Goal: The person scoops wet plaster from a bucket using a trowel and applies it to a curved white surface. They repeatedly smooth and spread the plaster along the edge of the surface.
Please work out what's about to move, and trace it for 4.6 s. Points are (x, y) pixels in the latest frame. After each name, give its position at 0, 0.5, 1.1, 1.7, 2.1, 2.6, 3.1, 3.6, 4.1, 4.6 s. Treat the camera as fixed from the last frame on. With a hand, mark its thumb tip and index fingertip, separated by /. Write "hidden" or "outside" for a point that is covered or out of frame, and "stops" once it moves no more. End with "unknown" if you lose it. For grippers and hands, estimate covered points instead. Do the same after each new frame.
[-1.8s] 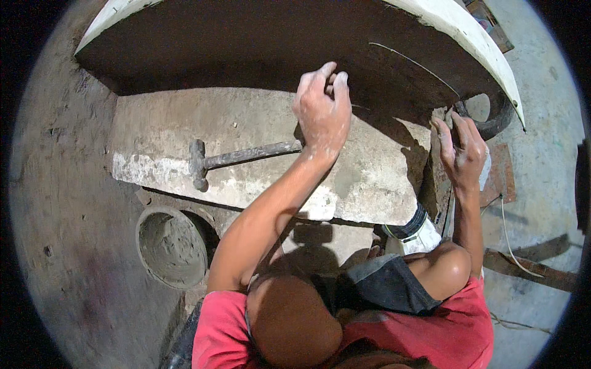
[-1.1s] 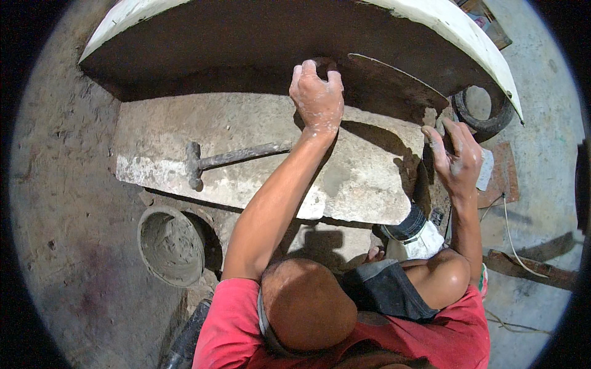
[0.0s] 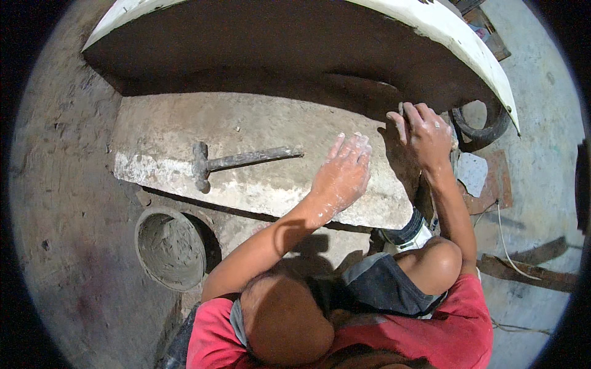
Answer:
metal trowel: (383, 94) (394, 108) (411, 105) (428, 116) (471, 147) (454, 111) (439, 92) (431, 80) (420, 92) (457, 87)
left hand: (364, 171)/(366, 147) (366, 171)/(365, 148) (379, 174)/(386, 151) (379, 178)/(386, 155) stops
right hand: (393, 114)/(407, 107) (408, 125)/(419, 114) (422, 124)/(432, 116) (440, 140)/(448, 134) (472, 166)/(480, 158) (458, 133)/(466, 126) (448, 122)/(454, 112) (438, 113)/(447, 106) (430, 119)/(434, 113) (473, 108)/(475, 100)

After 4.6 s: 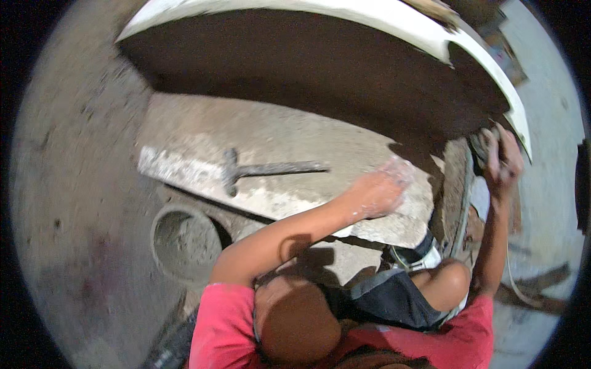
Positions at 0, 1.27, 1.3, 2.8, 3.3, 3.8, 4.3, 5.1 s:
metal trowel: (476, 115) (230, 168) (228, 172) (267, 236) (229, 223) (223, 183) (300, 84) (290, 74)
gray plaster bucket: (187, 244) (187, 244) (187, 244) (206, 239) (208, 239) (201, 245) (187, 245) (187, 245)
left hand: (399, 199)/(407, 179) (146, 249)/(144, 246) (149, 253)/(148, 250) (184, 259)/(176, 253) (180, 265)/(171, 257) (160, 266)/(156, 260) (260, 145)/(252, 124) (264, 137)/(258, 122)
right hand: (489, 136)/(492, 128) (270, 184)/(259, 164) (261, 199)/(257, 178) (307, 244)/(285, 229) (264, 234)/(251, 216) (267, 207)/(259, 182) (325, 103)/(337, 96) (315, 96)/(324, 86)

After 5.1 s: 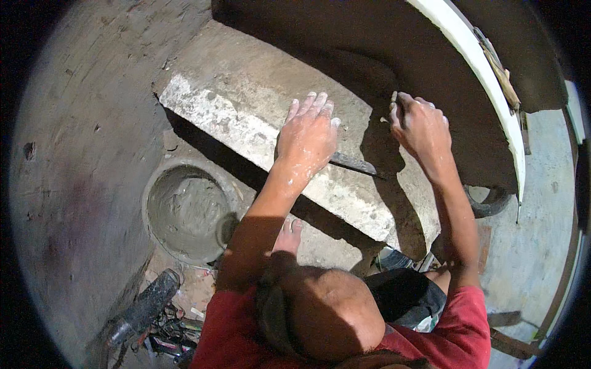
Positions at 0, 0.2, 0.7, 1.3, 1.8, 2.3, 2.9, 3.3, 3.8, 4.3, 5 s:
metal trowel: (380, 76) (408, 74) (428, 61) (408, 58) (317, 147) (244, 224) (252, 213) (254, 224) (234, 228) (252, 222) (254, 216)
gray plaster bucket: (191, 211) (191, 211) (191, 211) (191, 211) (191, 211) (202, 206) (228, 212) (224, 214) (225, 214) (230, 217) (227, 214)
left hand: (333, 121)/(326, 103) (335, 122)/(327, 105) (333, 121)/(327, 104) (333, 120)/(327, 104) (318, 140)/(311, 135) (153, 236)/(153, 228) (204, 252)/(192, 241) (191, 256)/(182, 244) (190, 254)/(182, 244) (195, 256)/(187, 245) (190, 247)/(180, 235)
right hand: (398, 108)/(404, 102) (420, 116)/(424, 106) (429, 115)/(432, 104) (419, 117)/(422, 106) (458, 122)/(468, 106) (289, 222)/(284, 210) (272, 245)/(268, 231) (278, 243)/(274, 226) (272, 238)/(267, 224) (278, 236)/(272, 225) (283, 232)/(279, 223)

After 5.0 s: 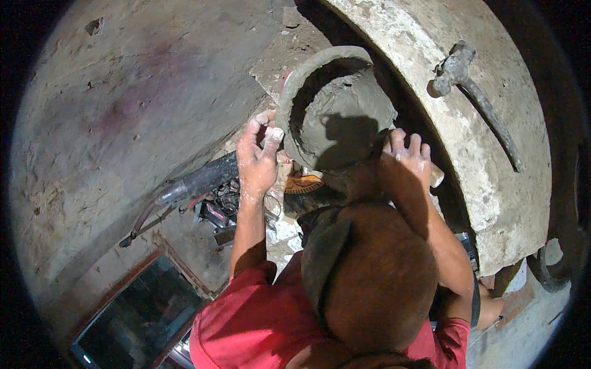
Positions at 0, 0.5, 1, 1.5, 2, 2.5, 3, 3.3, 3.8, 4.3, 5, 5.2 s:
metal trowel: (365, 125) (356, 117) (541, 118) (563, 135) (562, 163) hidden hidden (554, 110) hidden hidden hidden hidden
gray plaster bucket: (336, 109) (295, 97) stops
left hand: (279, 130)/(273, 115) (236, 114)/(240, 103) (299, 73)/(299, 45) (508, 126)/(521, 112) (508, 128)/(520, 110) (505, 128)/(517, 108) (512, 126)/(523, 108) (513, 90)/(521, 73) (506, 94)/(510, 77) (514, 92)/(515, 76) outside outside
right hand: (387, 156)/(388, 145) (395, 170)/(399, 144) (523, 189)/(537, 175) (561, 176)/(564, 181) (546, 210)/(555, 208) unknown

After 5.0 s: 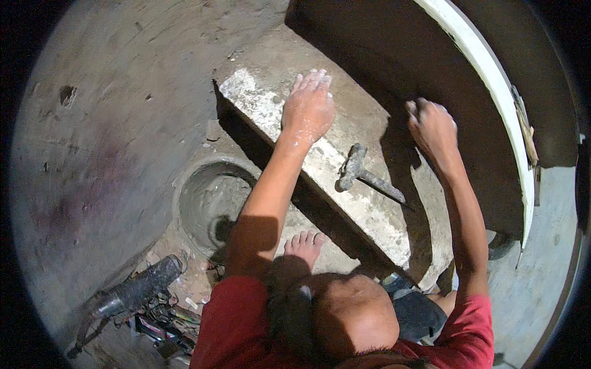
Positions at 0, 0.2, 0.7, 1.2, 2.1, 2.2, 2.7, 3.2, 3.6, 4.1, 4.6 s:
metal trowel: (399, 83) (449, 98) (449, 71) (440, 85) (401, 82) (412, 80) (425, 91) (435, 58) (363, 33) (365, 56) (390, 47)
right hand: (411, 107)/(420, 113) (443, 139)/(450, 133) (438, 102)/(443, 102) (432, 116)/(438, 114) (406, 110)/(418, 113) (417, 110)/(426, 112) (431, 132)/(438, 128) (435, 88)/(441, 81) (371, 53)/(383, 55) (373, 81)/(388, 84) (391, 87)/(404, 89)

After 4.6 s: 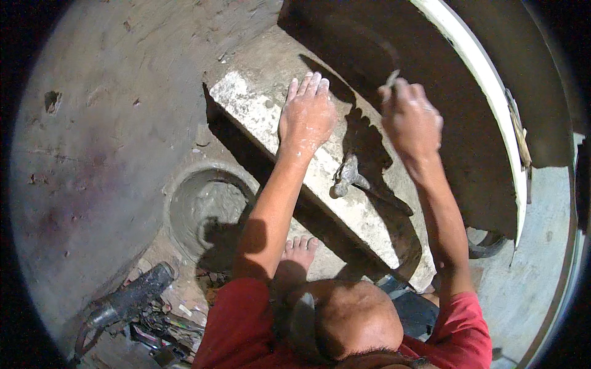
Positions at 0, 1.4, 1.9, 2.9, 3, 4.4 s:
metal trowel: (386, 51) (248, 222) (253, 221) (244, 239) (244, 234) (360, 199)
gray plaster bucket: (211, 212) (219, 210) (244, 225) (246, 227) (247, 224) (211, 211)
left hand: (327, 102)/(321, 81) (163, 190)/(167, 183) (197, 212)/(196, 197) (205, 225)/(204, 206) (206, 224)/(205, 205) (185, 154)/(178, 135)
right hand: (387, 91)/(399, 93) (282, 255)/(282, 226) (288, 239)/(283, 220) (273, 259)/(264, 234) (275, 259)/(265, 233) (380, 231)/(383, 203)

